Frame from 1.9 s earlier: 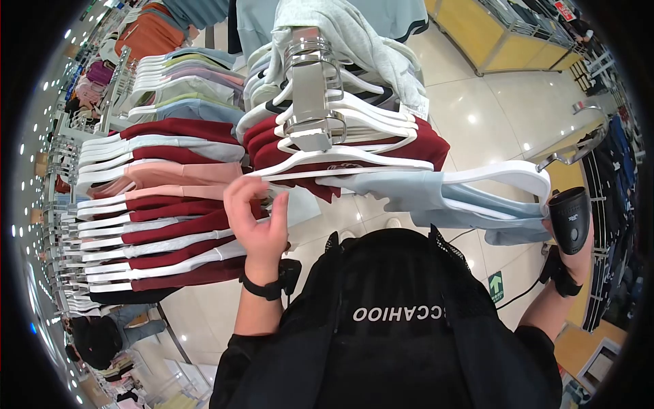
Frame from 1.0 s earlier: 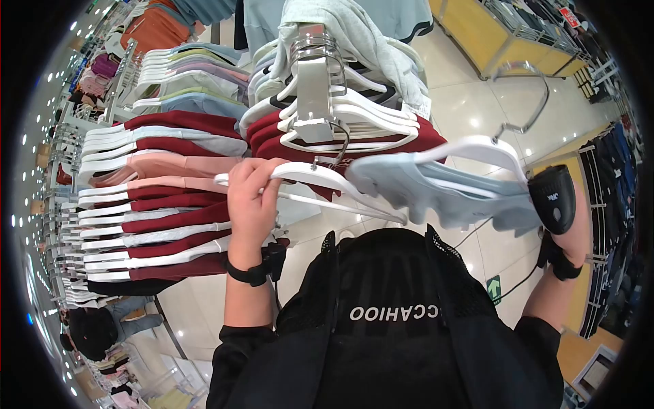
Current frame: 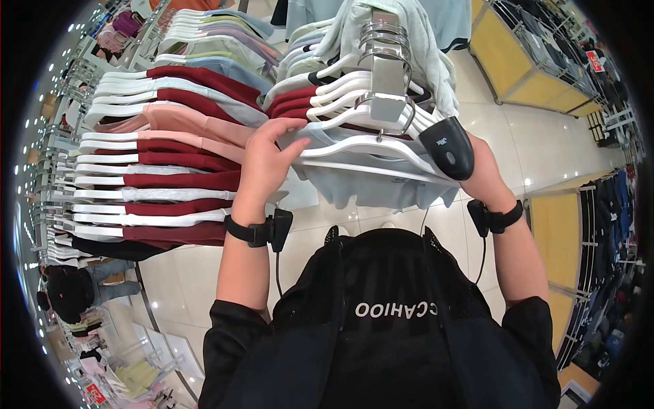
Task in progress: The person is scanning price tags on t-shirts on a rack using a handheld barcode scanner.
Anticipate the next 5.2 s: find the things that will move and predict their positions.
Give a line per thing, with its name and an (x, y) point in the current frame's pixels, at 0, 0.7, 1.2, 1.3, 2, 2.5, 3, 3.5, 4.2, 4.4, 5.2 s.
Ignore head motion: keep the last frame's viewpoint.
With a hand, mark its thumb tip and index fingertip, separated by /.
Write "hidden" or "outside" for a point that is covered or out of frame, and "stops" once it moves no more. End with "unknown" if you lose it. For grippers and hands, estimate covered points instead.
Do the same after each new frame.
black handheld barcode scanner: (448, 147) (473, 143) (478, 148) (478, 147) (474, 143) (472, 143) (470, 144) (491, 52) outside outside hidden
light blue t-shirt on a white hanger: (368, 174) (376, 165) (376, 166) (376, 165) (374, 161) (375, 160) (374, 161) (368, 172) stops
light gray t-shirt with black trim: (414, 39) (414, 39) (414, 39) (414, 39) (414, 39) (414, 39) (414, 39) (414, 39) (370, 2) outside outside
left hand: (306, 140)/(301, 121) (305, 143)/(303, 134) (297, 148)/(297, 141) (297, 148)/(297, 141) (295, 138)/(295, 129) (293, 138)/(294, 130) (292, 142)/(292, 133) (274, 189)/(255, 169) (285, 227)/(283, 216) (289, 230)/(287, 219) (320, 228)/(322, 200)
right hand: (440, 156)/(438, 133) (456, 159)/(463, 141) (460, 160)/(466, 147) (461, 159)/(466, 147) (458, 154)/(465, 144) (457, 155)/(463, 142) (455, 158)/(462, 144) (470, 69)/(473, 63) (403, 29)/outside (405, 18)/outside unknown

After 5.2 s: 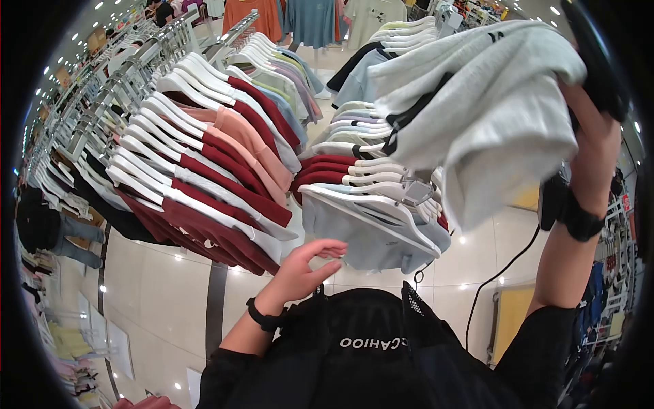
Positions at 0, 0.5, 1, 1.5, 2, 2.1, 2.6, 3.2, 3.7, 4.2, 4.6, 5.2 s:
black handheld barcode scanner: (598, 66) (524, 263) (488, 263) (454, 264) (490, 243) (487, 246) (475, 259) (436, 274) (441, 263) (437, 255) (500, 273) (426, 283)
white plastic hanger: (378, 210) (378, 210) (378, 210) (378, 210) (378, 210) (378, 210) (378, 210) (378, 210) (376, 218) (379, 209) (431, 256) (374, 271)
light gray t-shirt with black trim: (485, 107) (401, 222) (409, 227) (386, 277) (399, 251) (400, 260) (388, 256) (365, 264) (354, 263) (340, 254) (334, 250) (374, 248)
left hand: (338, 264)/(344, 244) (342, 215)/(358, 190) (376, 255)/(381, 258) (356, 291)/(365, 281) (331, 238)/(326, 235) (344, 247)/(338, 242) (310, 232)/(313, 228) (313, 244)/(315, 249) (326, 257)/(326, 263) (324, 255)/(323, 257) (319, 242)/(320, 244) (361, 268)/(365, 255)
right hand: (561, 98)/(560, 75) (474, 291)/(490, 250) (435, 280)/(459, 233) (425, 296)/(421, 253) (455, 258)/(464, 235) (451, 262)/(460, 241) (444, 268)/(452, 252) (424, 287)/(427, 275) (428, 276)/(437, 241) (423, 269)/(437, 239) (483, 285)/(493, 258) (420, 294)/(420, 272)

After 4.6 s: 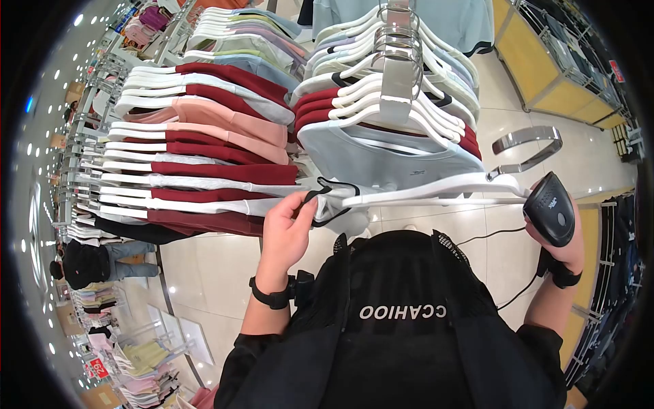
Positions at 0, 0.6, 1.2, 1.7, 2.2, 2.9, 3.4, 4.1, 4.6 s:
black handheld barcode scanner: (550, 209) (454, 229) (487, 203) (385, 195) (482, 179) (483, 187) (453, 216) (485, 191) (471, 165)
white plastic hanger: (460, 189) (395, 219) (408, 250) (422, 271) (340, 216) (379, 211) (377, 218) (398, 153) (392, 141)
light gray t-shirt with black trim: (332, 204) (360, 199) (384, 220) (374, 235) (377, 214) (397, 212) (390, 214) (391, 196) (391, 184)
left hand: (314, 198)/(319, 199) (355, 227)/(357, 210) (374, 267)/(381, 242) (389, 290)/(398, 266) (338, 224)/(327, 211) (372, 215)/(364, 197) (369, 225)/(360, 205) (365, 176)/(344, 143) (338, 147)/(318, 148)
right hand: (529, 225)/(539, 187) (448, 244)/(444, 216) (478, 233)/(465, 200) (399, 216)/(388, 196) (467, 208)/(471, 194) (468, 215)/(471, 197) (447, 229)/(443, 197) (469, 204)/(468, 175) (466, 174)/(466, 153)

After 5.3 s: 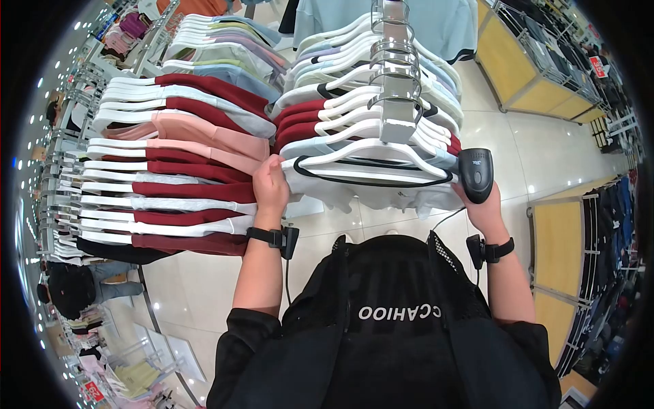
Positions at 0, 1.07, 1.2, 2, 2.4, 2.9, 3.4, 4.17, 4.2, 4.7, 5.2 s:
black handheld barcode scanner: (475, 174) (476, 182) (478, 182) (489, 188) (486, 197) (480, 200) (470, 211) (415, 238) (410, 239) (358, 243) (321, 240)
left hand: (273, 155)/(284, 163) (304, 163)/(291, 162) (305, 162)/(292, 162) (292, 180)/(279, 156) (304, 200)/(286, 172) (323, 215)/(307, 193) (338, 245)/(328, 231) (302, 314)/(302, 315) (300, 315)/(300, 316) (286, 333)/(288, 332) (288, 340)/(292, 341)
right hand: (454, 185)/(462, 175) (455, 191)/(463, 182) (457, 190)/(465, 181) (468, 196)/(475, 185) (471, 203)/(478, 198) (469, 208)/(474, 200) (462, 221)/(466, 212) (413, 252)/(415, 238) (409, 253)/(411, 239) (362, 256)/(360, 242) (327, 249)/(324, 234)

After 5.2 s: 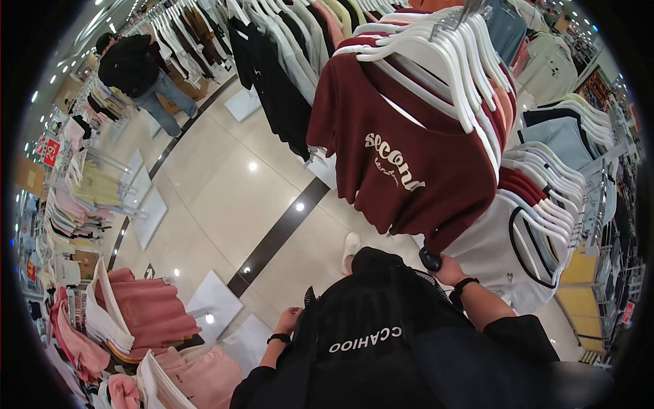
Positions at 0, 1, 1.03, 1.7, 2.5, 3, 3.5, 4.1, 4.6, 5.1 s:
black handheld barcode scanner: (430, 259) hidden hidden (395, 245) (343, 196) (361, 188) (387, 193) (473, 147) (451, 139) (449, 142)
maroon "second" t-shirt on a white hanger: (399, 162) (399, 162) (399, 162) (399, 162) (399, 162) (399, 162) (399, 162) (389, 141) stops
left hand: (303, 305)/(301, 308) (277, 245)/(276, 248) (277, 242)/(275, 246) (267, 206)/(265, 210) (279, 145)/(283, 148) (304, 146)/(309, 149) (310, 156)/(315, 157) (356, 71)/(369, 34) (372, 86)/(384, 43) (379, 78)/(381, 45)
right hand: (430, 269)/(434, 257) (415, 253)/(417, 249) (415, 255)/(417, 250) (388, 253)/(393, 251) (329, 203)/(346, 199) (347, 199)/(362, 189) (367, 201)/(386, 195) (452, 149)/(492, 116) (440, 136)/(458, 118) (437, 141)/(459, 122)

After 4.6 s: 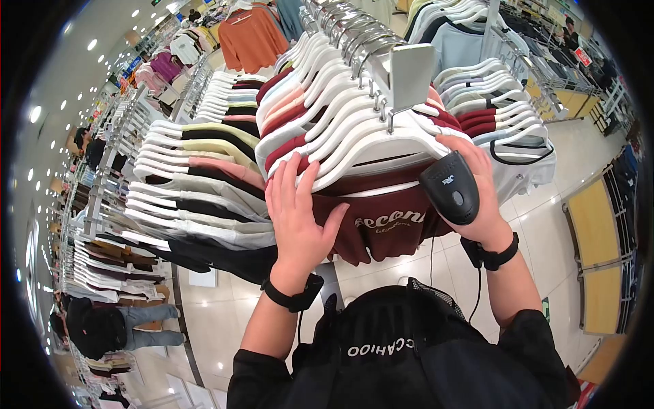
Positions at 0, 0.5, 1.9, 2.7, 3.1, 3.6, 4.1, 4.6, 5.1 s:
black handheld barcode scanner: (450, 188) (446, 188) (483, 195) (478, 189) (475, 185) (473, 185) (482, 182) (493, 179) (503, 171)
maroon "second" t-shirt on a white hanger: (380, 213) (382, 214) (392, 218) stops
left hand: (336, 202)/(313, 159) (334, 190)/(312, 164) (329, 214)/(311, 186) (323, 211)/(317, 208) (323, 206)/(314, 202) (320, 205)/(313, 201) (306, 220)/(301, 209) (309, 224)/(306, 214) (295, 228)/(301, 216)
right hand: (437, 192)/(438, 165) (435, 196)/(438, 165) (457, 195)/(458, 162) (460, 193)/(462, 169) (456, 187)/(458, 161) (455, 186)/(457, 161) (464, 188)/(466, 156) (479, 191)/(480, 150) (491, 194)/(493, 142)

